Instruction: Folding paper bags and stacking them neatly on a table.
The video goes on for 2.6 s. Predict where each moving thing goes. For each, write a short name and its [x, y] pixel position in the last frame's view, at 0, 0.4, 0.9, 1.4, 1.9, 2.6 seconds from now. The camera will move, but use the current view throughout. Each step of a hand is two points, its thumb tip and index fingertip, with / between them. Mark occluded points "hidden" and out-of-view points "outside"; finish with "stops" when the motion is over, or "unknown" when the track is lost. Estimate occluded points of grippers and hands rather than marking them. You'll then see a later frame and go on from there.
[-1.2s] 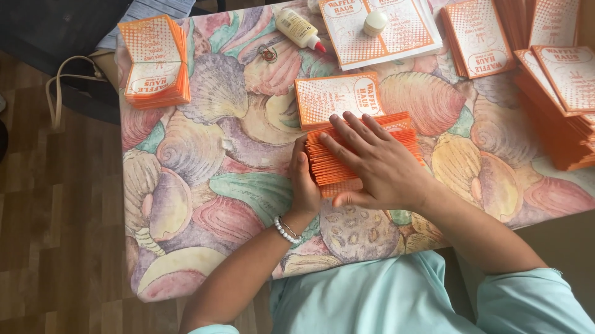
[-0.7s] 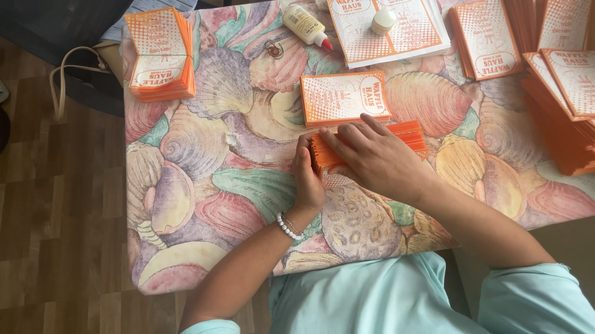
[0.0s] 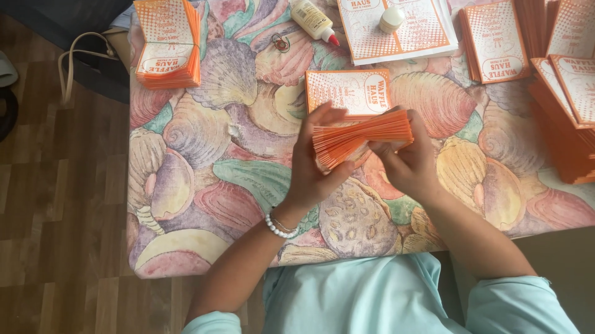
left hand: [350, 163]/[331, 106] [351, 156]/[339, 138] [345, 148]/[335, 139] [358, 154]/[343, 131] [342, 139]/[341, 111] [349, 143]/[346, 125]
right hand: [365, 142]/[376, 128] [384, 167]/[414, 88] [375, 178]/[378, 91] [403, 142]/[384, 118] [416, 133]/[410, 96] [396, 126]/[385, 118]

